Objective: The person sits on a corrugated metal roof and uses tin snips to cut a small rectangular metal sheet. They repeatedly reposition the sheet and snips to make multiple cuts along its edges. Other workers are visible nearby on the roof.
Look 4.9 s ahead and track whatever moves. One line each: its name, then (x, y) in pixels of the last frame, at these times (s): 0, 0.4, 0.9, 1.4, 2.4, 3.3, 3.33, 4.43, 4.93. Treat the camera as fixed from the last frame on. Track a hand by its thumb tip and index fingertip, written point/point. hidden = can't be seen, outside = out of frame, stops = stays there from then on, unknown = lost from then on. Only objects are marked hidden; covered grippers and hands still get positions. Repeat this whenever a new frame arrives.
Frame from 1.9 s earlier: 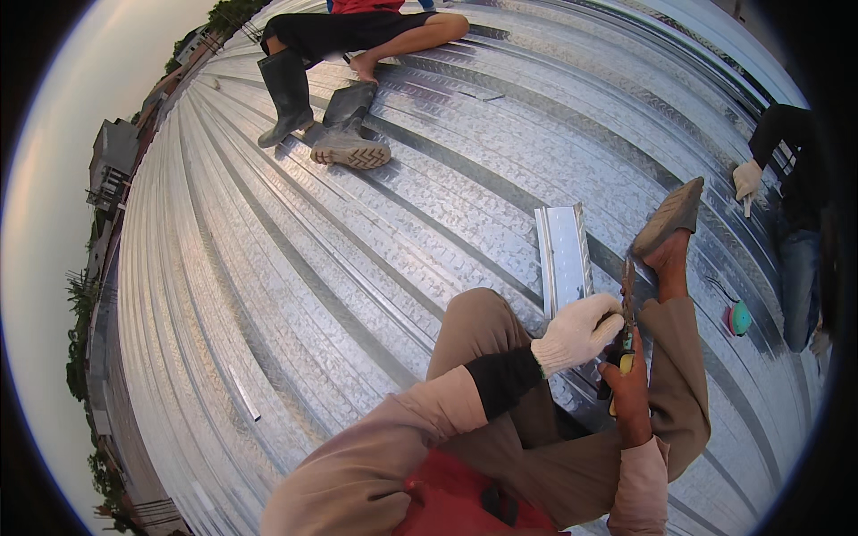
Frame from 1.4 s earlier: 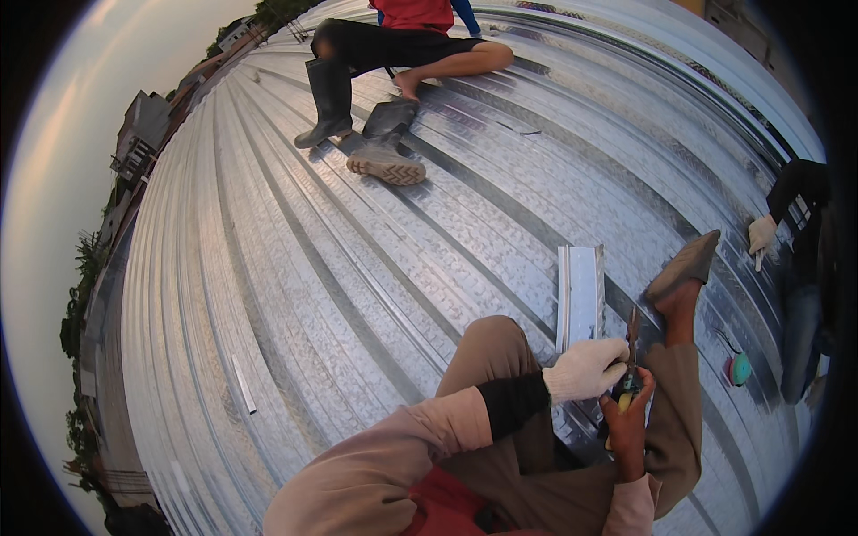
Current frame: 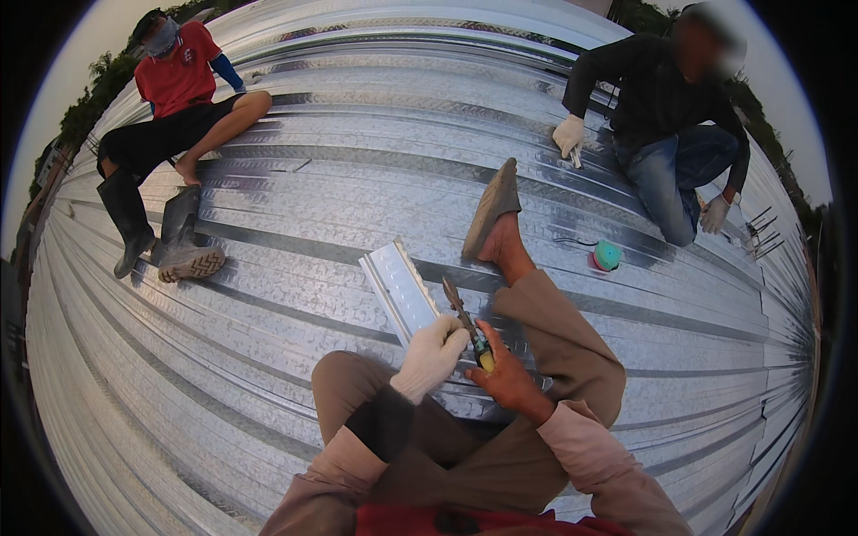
small shiny metal sheet: (404, 295) (404, 295) (404, 295) (404, 295) (402, 292) (391, 246) (389, 245) (375, 242) (380, 242)
yellow-handled tin snips: (473, 334) (473, 333) (457, 346) (455, 342) (466, 322) (466, 327) stops
left hand: (463, 333)/(461, 334) (463, 333)/(460, 334) (465, 322)/(466, 321) (467, 326)/(467, 330) (370, 272)/(366, 271) (378, 256)/(379, 251) (376, 256)/(377, 251) (357, 248)/(357, 240) (361, 247)/(360, 240)
right hand: (468, 374)/(479, 321) (465, 378)/(482, 324) (466, 385)/(481, 321) (461, 379)/(484, 327) (469, 367)/(480, 350) stops

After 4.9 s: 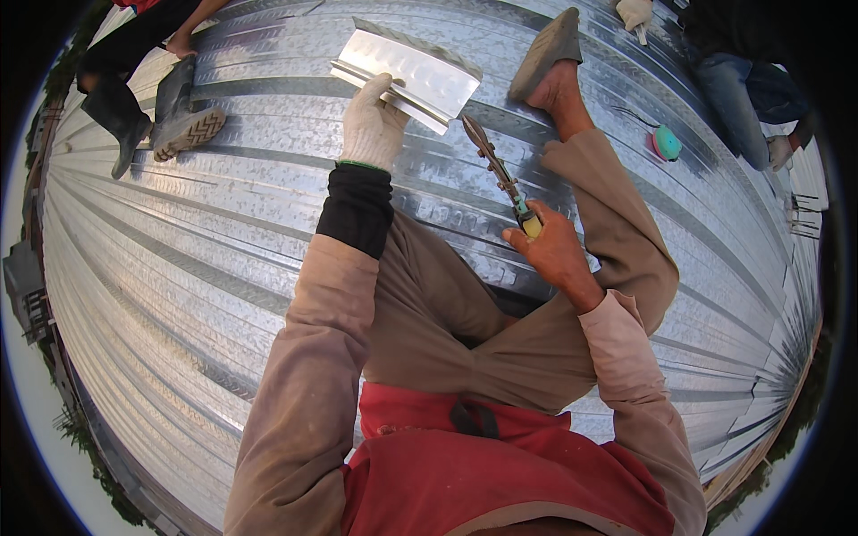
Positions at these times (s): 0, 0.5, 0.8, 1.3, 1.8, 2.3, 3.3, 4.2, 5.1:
right hand: (506, 233)/(522, 210) (505, 234)/(521, 211) (504, 234)/(521, 209) (503, 236)/(518, 211) (507, 231)/(525, 231) (506, 233)/(522, 231) (504, 236)/(522, 216) stops

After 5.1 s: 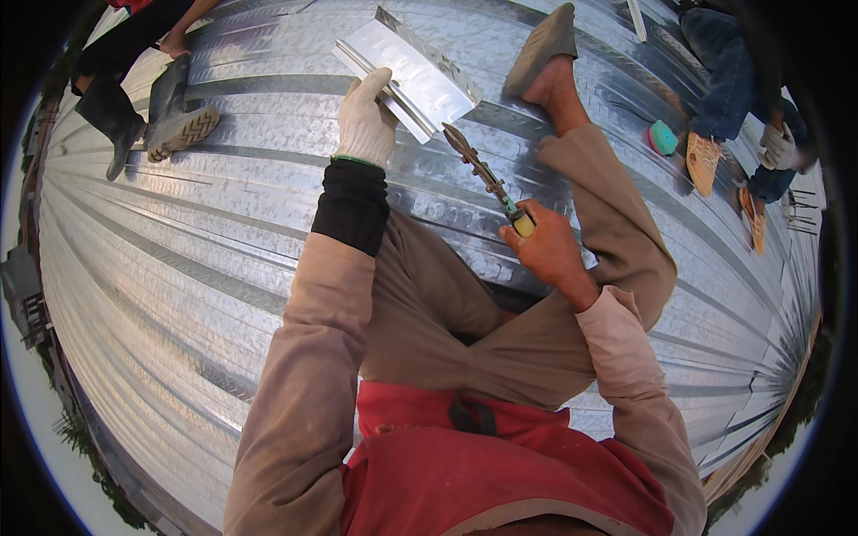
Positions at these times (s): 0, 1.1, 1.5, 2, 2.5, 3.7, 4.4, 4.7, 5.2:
small shiny metal sheet: (410, 74) (396, 71) (397, 70) (407, 70) (408, 70) (418, 37) (412, 59) (402, 71) (402, 71)
left hand: (382, 72)/(386, 67) (375, 74)/(386, 69) (396, 92)/(392, 68) (396, 74)/(400, 65) (403, 72)/(403, 64) (412, 73)/(409, 59) (409, 74)/(407, 60) (390, 69)/(394, 59) (385, 72)/(393, 66)

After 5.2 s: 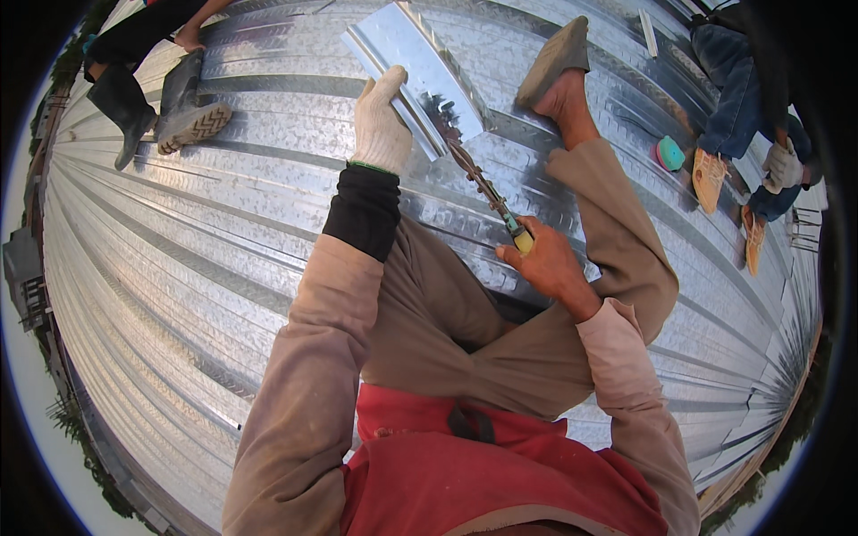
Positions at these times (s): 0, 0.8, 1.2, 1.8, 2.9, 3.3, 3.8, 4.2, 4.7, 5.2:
small shiny metal sheet: (417, 78) (453, 81) (477, 97) (498, 117) (412, 91) (411, 88) (417, 79) (461, 79) (453, 81) (440, 77)
yellow-handled tin snips: (492, 198) (493, 203) (497, 198) (516, 191) (518, 179) (522, 176) (520, 185) (516, 187) (503, 192) (504, 192)
left hand: (400, 78)/(408, 72) (435, 84)/(442, 72) (459, 90)/(465, 85) (485, 116)/(488, 112) (389, 84)/(398, 81) (380, 86)/(400, 86) (409, 86)/(412, 72) (449, 91)/(451, 77) (444, 93)/(449, 79) (432, 88)/(433, 72)
right hand: (501, 250)/(517, 223) (500, 251)/(519, 226) (501, 249)/(519, 225) (506, 238)/(522, 219) (508, 235)/(519, 227) (511, 231)/(520, 217) (516, 239)/(525, 231) (511, 242)/(523, 224) (501, 244)/(518, 220) (503, 242)/(519, 219)

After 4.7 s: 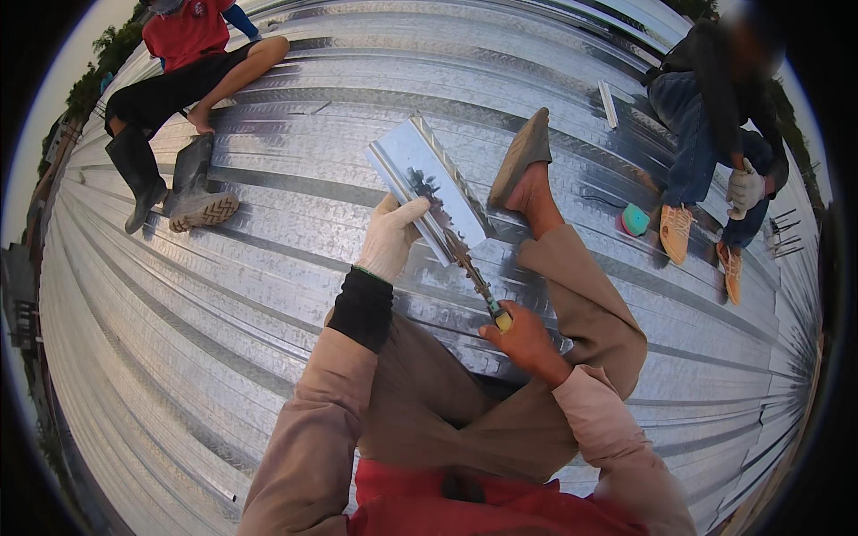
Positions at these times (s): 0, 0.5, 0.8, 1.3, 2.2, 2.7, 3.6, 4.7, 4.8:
small shiny metal sheet: (430, 189) (419, 185) (400, 183) (395, 185) (398, 177) (401, 181) (416, 169) (399, 192) (399, 192)
left hand: (423, 201)/(428, 187) (413, 197)/(414, 180) (391, 189)/(393, 178) (382, 187)/(384, 178) (395, 192)/(394, 174) (396, 193)/(394, 177) (413, 197)/(406, 178) (383, 190)/(387, 184) (382, 189)/(386, 184)

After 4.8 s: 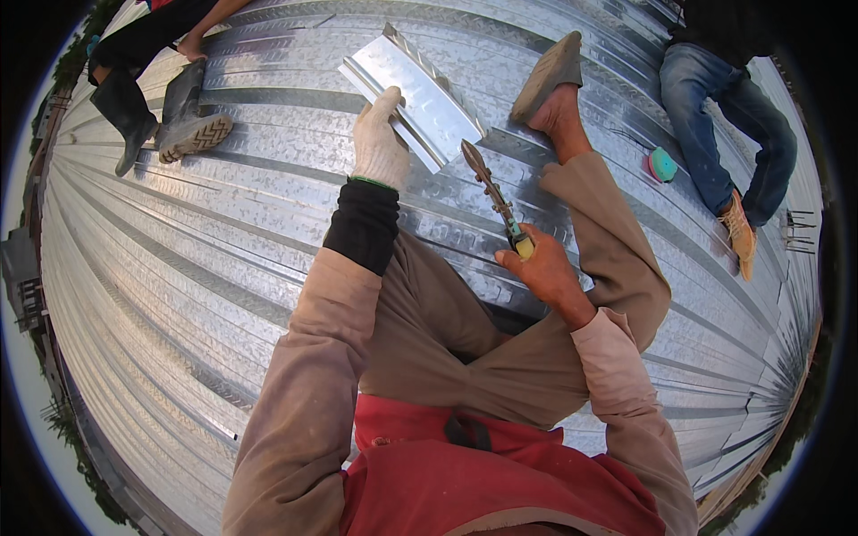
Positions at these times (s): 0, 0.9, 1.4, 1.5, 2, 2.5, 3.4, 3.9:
small shiny metal sheet: (413, 96) (410, 94) (413, 91) (412, 89) (439, 88) (437, 87) (484, 114) (501, 130)
yellow-handled tin snips: (500, 204) (503, 193) (498, 200) (497, 200) (498, 195) (498, 196) (510, 190) (539, 173)
left hand: (394, 92)/(399, 87) (375, 94)/(389, 91) (385, 88)/(389, 78) (388, 86)/(393, 77) (421, 89)/(428, 78) (415, 85)/(421, 76) (464, 117)/(473, 105) (483, 133)/(489, 128)
right hand: (498, 255)/(514, 234) (499, 247)/(512, 234) (497, 251)/(511, 235) (497, 251)/(511, 233) (498, 251)/(514, 228) (499, 251)/(515, 228) (506, 238)/(522, 232) (521, 220)/(531, 223)

